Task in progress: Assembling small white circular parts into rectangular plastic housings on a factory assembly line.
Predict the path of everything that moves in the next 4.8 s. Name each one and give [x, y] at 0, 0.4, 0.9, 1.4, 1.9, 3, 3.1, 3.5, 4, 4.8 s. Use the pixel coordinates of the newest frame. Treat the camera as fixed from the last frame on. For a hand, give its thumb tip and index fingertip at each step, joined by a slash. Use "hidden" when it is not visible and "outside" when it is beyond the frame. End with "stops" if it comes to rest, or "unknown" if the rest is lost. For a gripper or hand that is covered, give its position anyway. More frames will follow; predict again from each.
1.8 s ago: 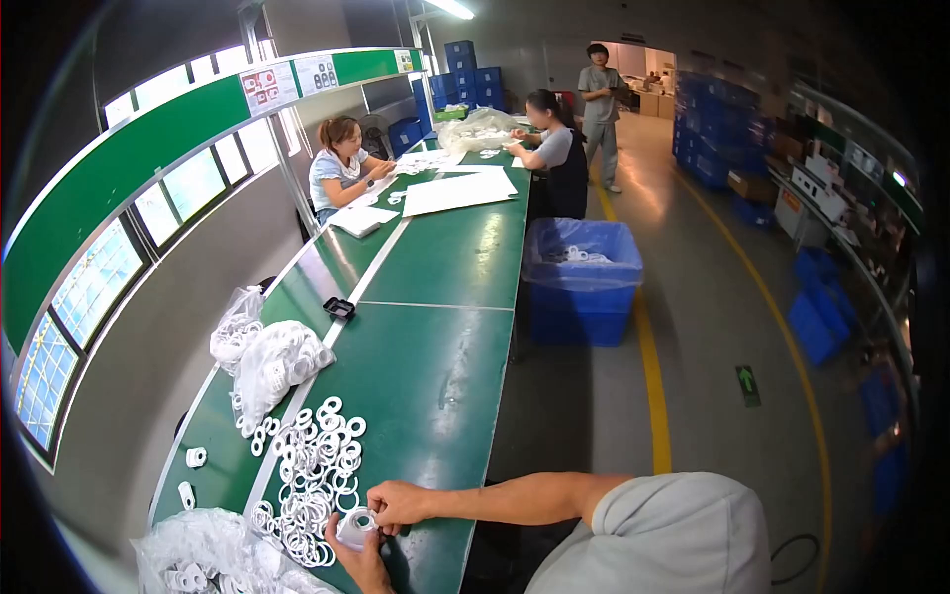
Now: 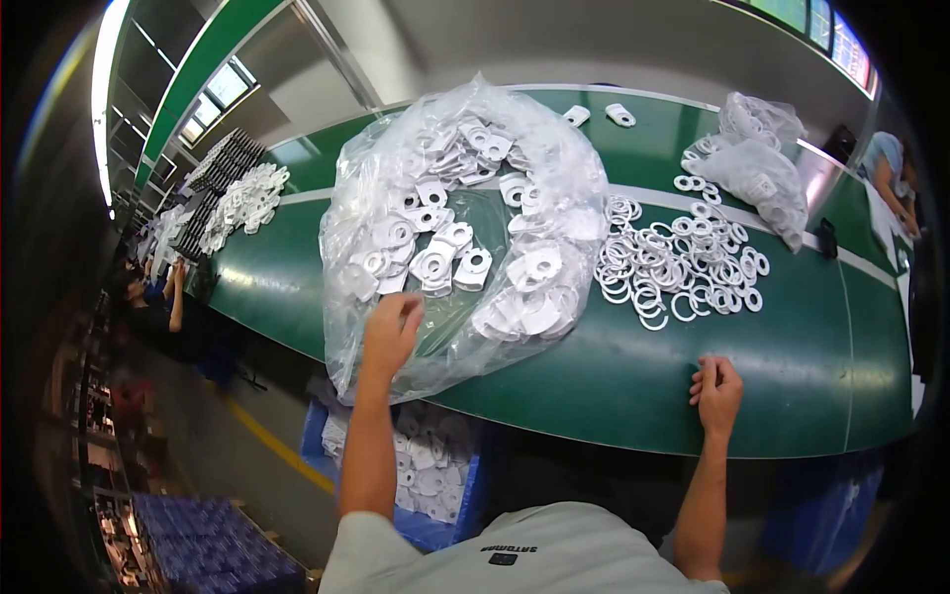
white plastic housing: hidden [445, 215] [689, 442] [666, 449] [641, 288] [632, 273] [631, 271] [625, 278] [648, 291] [646, 281]
flat white ring: hidden hidden hidden hidden [746, 294] [635, 260] [633, 258] [642, 268] [653, 280] [650, 269]
left hand: [418, 330]/[412, 311] [426, 239]/[414, 210] [631, 479]/[685, 399] [616, 456]/[675, 403] [628, 264]/[640, 269] [634, 263]/[633, 258] [630, 261]/[632, 255] [626, 263]/[624, 257] [649, 278]/[654, 275] [646, 273]/[646, 257]
right hand: [711, 360]/[702, 363] [678, 363]/[676, 360] [538, 448]/[526, 419] [545, 467]/[535, 446] [753, 304]/[755, 299] [718, 281]/[719, 279] [696, 300]/[700, 292] [682, 300]/[688, 298] [677, 296]/[683, 286] [705, 266]/[701, 266]

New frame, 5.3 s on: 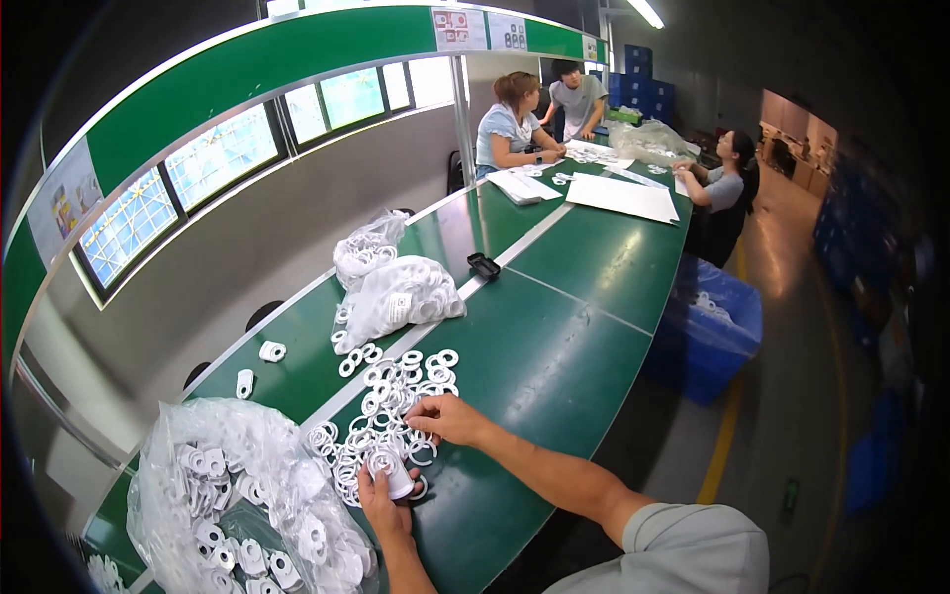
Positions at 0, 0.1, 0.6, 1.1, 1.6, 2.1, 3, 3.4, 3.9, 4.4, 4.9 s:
white plastic housing: [389, 472] [389, 473] [406, 463] [410, 463] [408, 461] [398, 461] [401, 466] [401, 473] [409, 515] hidden hidden
white plastic housing: [283, 570] [283, 570] [283, 570] [283, 570] [283, 570] [283, 570] [283, 570] [283, 570] [283, 570] [279, 560] [299, 527]
flat white ring: [383, 462] [386, 460] [401, 453] [405, 453] hidden hidden hidden hidden hidden hidden hidden
left hand: [379, 470]/[371, 454] [379, 474]/[368, 458] [378, 461]/[393, 443] [380, 461]/[397, 444] [395, 464]/[392, 447] [397, 466]/[386, 445] [395, 468]/[385, 455] [398, 465]/[399, 460] [404, 515]/[399, 510] [287, 572]/[272, 569] [294, 537]/[281, 515]
right hand: [410, 421]/[409, 421] [406, 421]/[406, 423] [407, 435]/[409, 433] [411, 440]/[413, 437] [408, 451]/[408, 435] [407, 469]/[408, 447] [418, 451]/[404, 441] [411, 455]/[408, 447] [420, 441]/[419, 443] [430, 398]/[434, 405] [452, 408]/[453, 392]

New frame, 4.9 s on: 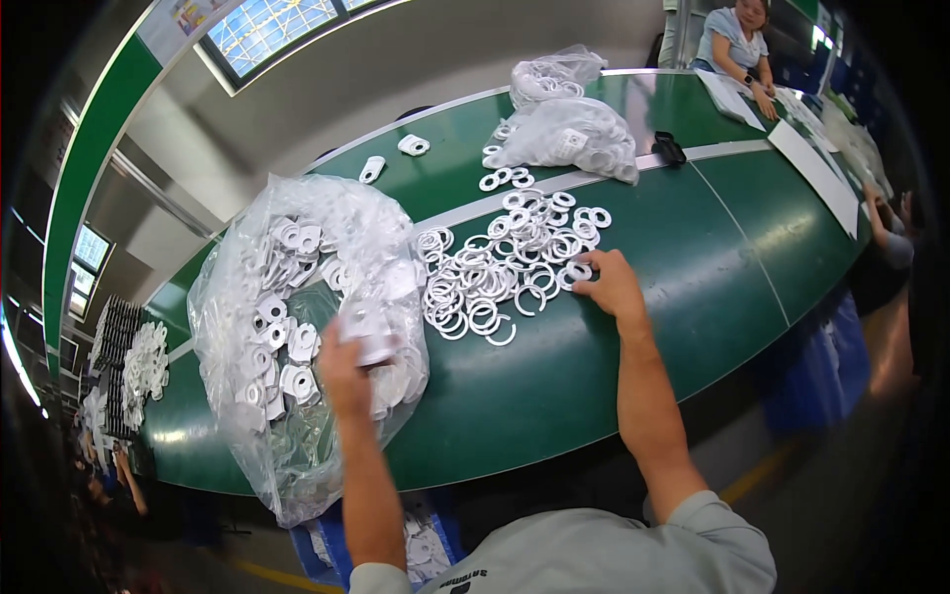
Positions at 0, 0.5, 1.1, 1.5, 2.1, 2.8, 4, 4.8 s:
white plastic housing: [367, 333] [506, 325] [488, 321] [475, 317] [480, 319] [473, 316] [506, 324] [510, 330]
flat white ring: [579, 270] [518, 305] [487, 308] [472, 305] [479, 306] [471, 302] [507, 312] [511, 317]
left hand: [356, 341]/[354, 313] [500, 330]/[497, 300] [484, 315]/[485, 305] [466, 310]/[469, 301] [472, 311]/[475, 302] [464, 310]/[472, 299] [482, 310]/[504, 305] [501, 320]/[514, 311]
right hand: [581, 277]/[589, 261] [530, 309]/[525, 285] [529, 293]/[530, 287] [527, 314]/[532, 307] [547, 276]/[541, 272] [516, 312]/[513, 300] [528, 301]/[532, 307] [520, 309]/[531, 311]

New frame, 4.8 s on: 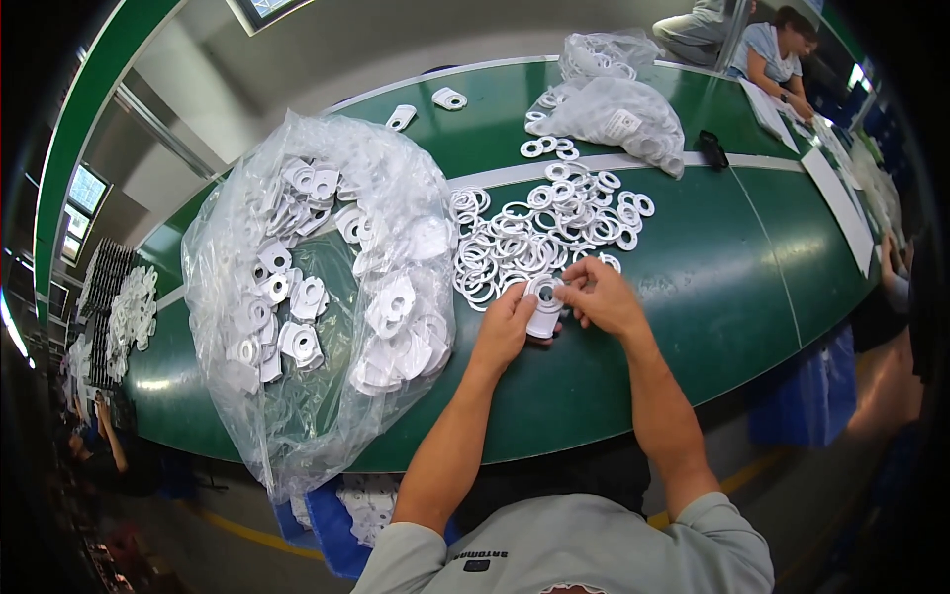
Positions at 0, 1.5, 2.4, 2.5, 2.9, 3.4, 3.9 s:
white plastic housing: [543, 307] [511, 294] [515, 300] [509, 296] [528, 303] [500, 364] hidden
flat white ring: [546, 294] hidden [529, 298] [525, 294] [543, 301] hidden hidden
left hand: [536, 296]/[548, 288] [519, 314]/[498, 261] [526, 316]/[506, 273] [518, 313]/[501, 277] [530, 308]/[525, 286] [486, 361]/[487, 347] [299, 349]/[292, 319]
right hand: [558, 287]/[567, 290] [537, 307]/[533, 299] [544, 308]/[538, 289] [542, 305]/[533, 277] [549, 289]/[548, 280] [554, 289]/[550, 292] [599, 248]/[590, 258]

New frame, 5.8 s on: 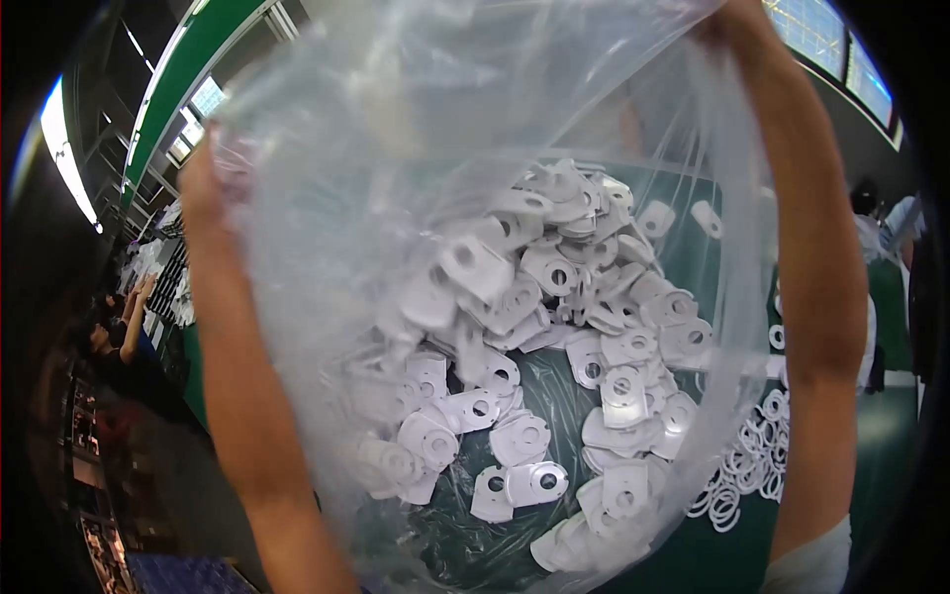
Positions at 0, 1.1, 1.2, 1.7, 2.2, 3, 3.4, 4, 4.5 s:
large clear bag of white housings: [512, 327] [513, 374] [513, 382] [499, 389] [483, 376] stops
white plastic housing: hidden hidden hidden hidden [564, 498] [690, 520] [650, 485] [653, 555] hidden
left hand: [224, 134]/[242, 132] [305, 365]/[304, 357] [327, 356]/[325, 345] [459, 569]/[459, 542] [538, 516]/[545, 495] [691, 508]/[692, 490] [656, 475]/[646, 463] [659, 534]/[658, 523] [547, 523]/[530, 503]
right hand: outside [610, 215]/[605, 208] [629, 209]/[620, 208] [663, 490]/[654, 468] [715, 555]/[719, 546] [768, 410]/[780, 380] [687, 412]/[689, 380] [814, 426]/[816, 416] [867, 377]/[864, 369]

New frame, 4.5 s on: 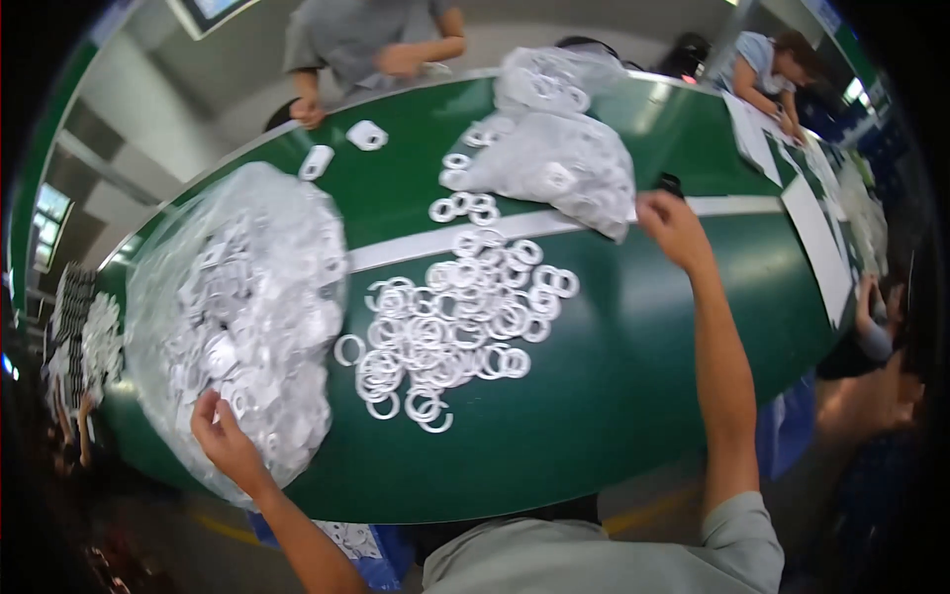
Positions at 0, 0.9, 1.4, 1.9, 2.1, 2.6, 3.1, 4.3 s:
clear bag of flat white rings: [554, 166] [554, 167] [573, 185] [644, 262] [633, 288] [634, 255] [577, 286] [644, 218]
small black device: [669, 186] hidden hidden hidden hidden hidden [688, 195] [814, 251]
left hand: [229, 403]/[214, 390] [556, 189]/[547, 208] [620, 207]/[589, 214] [639, 306]/[622, 283] [586, 331]/[589, 304] [564, 342]/[538, 307] [496, 351]/[467, 321] [451, 159]/[455, 171]
right hand: [638, 209]/[640, 202] [587, 126]/[593, 124] [612, 149]/[608, 142] [665, 200]/[665, 203] [645, 199]/[652, 208] [632, 161]/[641, 164] [676, 220]/[685, 198] [700, 128]/[694, 128]

